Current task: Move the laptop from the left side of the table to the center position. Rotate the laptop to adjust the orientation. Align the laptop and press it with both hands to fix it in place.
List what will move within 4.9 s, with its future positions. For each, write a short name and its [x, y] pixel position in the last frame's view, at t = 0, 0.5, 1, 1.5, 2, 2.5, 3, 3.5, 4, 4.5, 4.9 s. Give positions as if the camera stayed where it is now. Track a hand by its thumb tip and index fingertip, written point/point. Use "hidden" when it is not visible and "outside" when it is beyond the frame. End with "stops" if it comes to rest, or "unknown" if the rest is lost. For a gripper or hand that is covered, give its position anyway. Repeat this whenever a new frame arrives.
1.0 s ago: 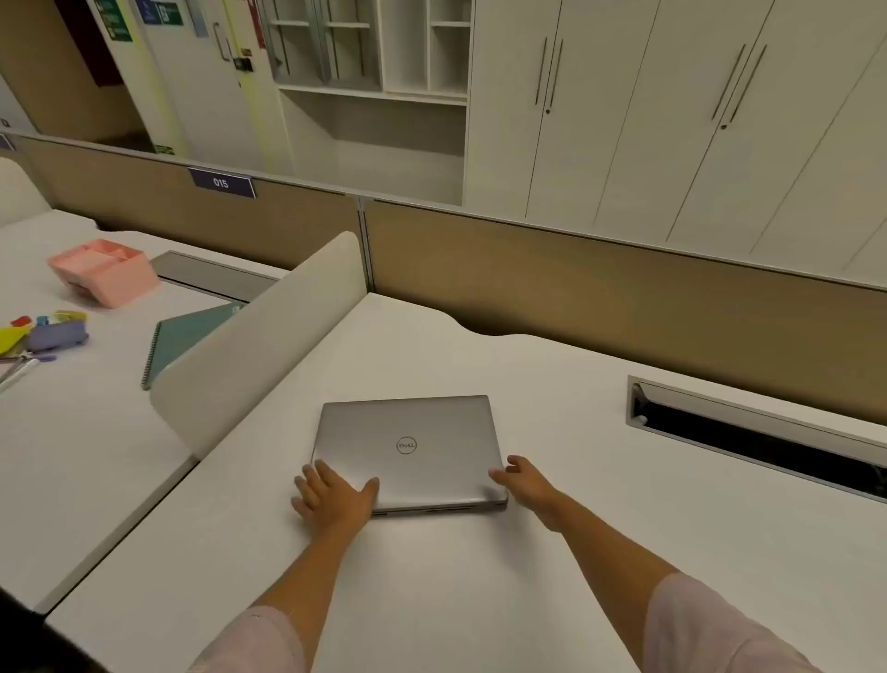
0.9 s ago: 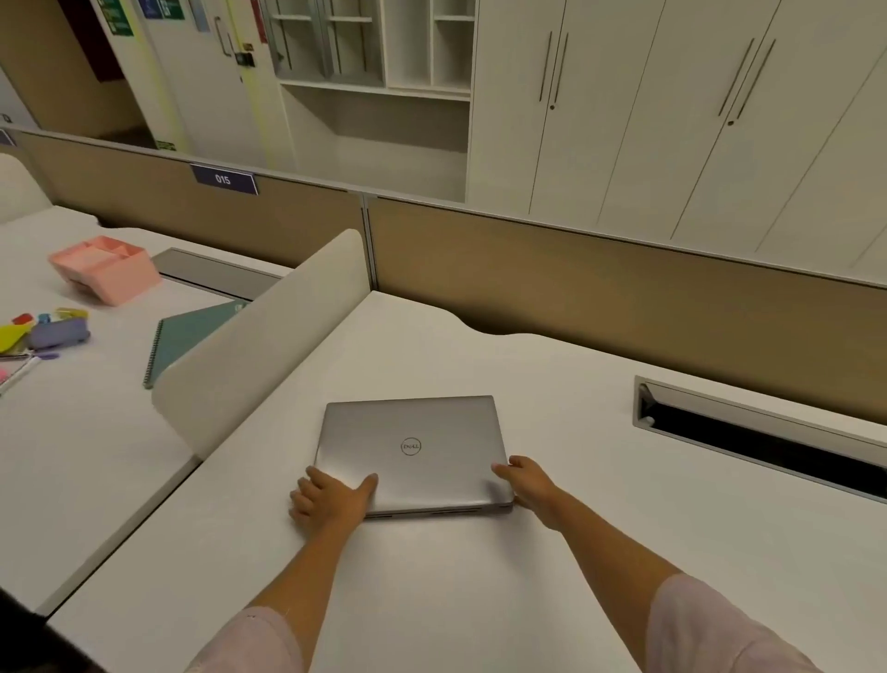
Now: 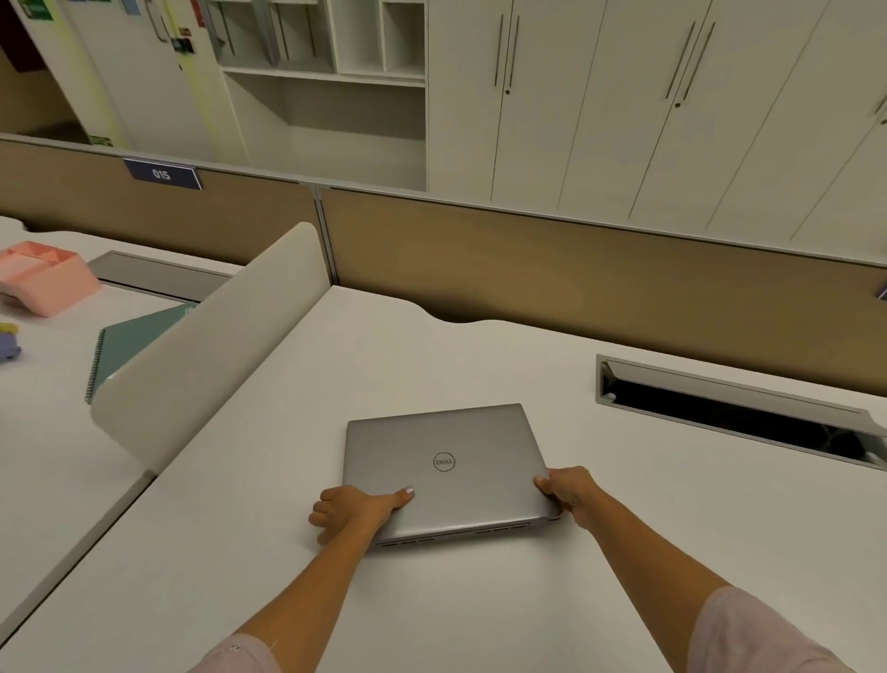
silver Dell laptop: [446, 470] [564, 516] [604, 551] [608, 556] [604, 554] [619, 554] [625, 576] [637, 592] [639, 594] [637, 589] [636, 558]
left hand: [414, 490]/[337, 507] [525, 524]/[443, 508] [558, 540]/[482, 497] [549, 542]/[459, 517] [579, 532]/[566, 562] [569, 474]/[558, 498] [633, 458]/[595, 482] [709, 512]/[672, 508] [667, 614]/[655, 545] outside/[608, 597] [632, 646]/[606, 567]
right hand: [536, 484]/[545, 485] [663, 573]/[676, 579] [714, 672]/outside [724, 584]/[748, 560] [645, 526]/[661, 498] [675, 550]/[705, 569] outside [588, 656]/[577, 660] [654, 668]/outside outside/[670, 627] [668, 653]/[668, 593]

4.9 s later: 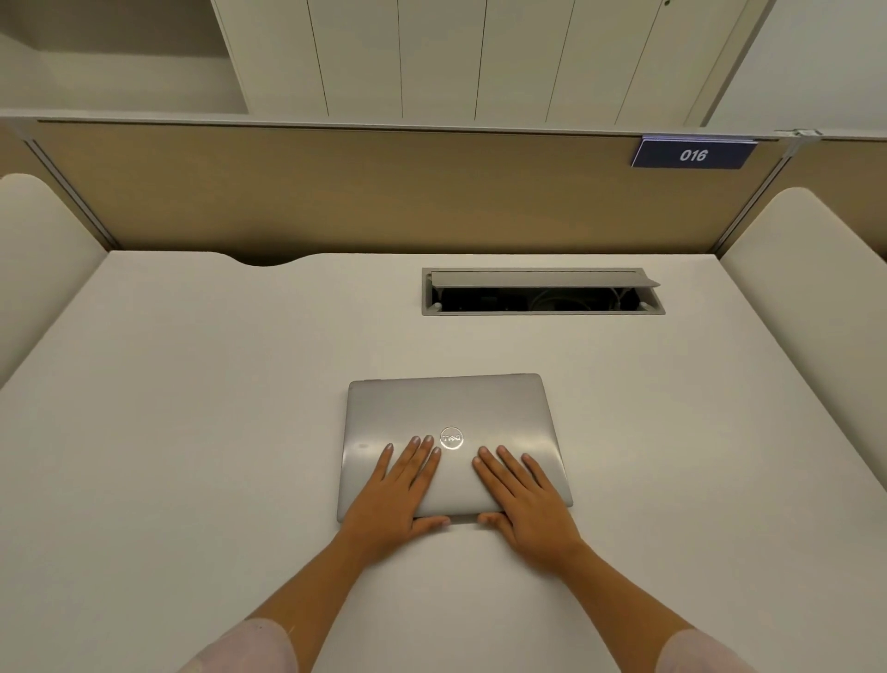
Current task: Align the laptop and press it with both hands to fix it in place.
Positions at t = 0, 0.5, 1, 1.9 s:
left hand: [448, 516]/[430, 459] [448, 507]/[430, 449] [439, 572]/[424, 512] [449, 640]/[432, 570]
right hand: [480, 510]/[481, 463] [480, 503]/[482, 461] [491, 564]/[494, 504] [489, 642]/[486, 575]

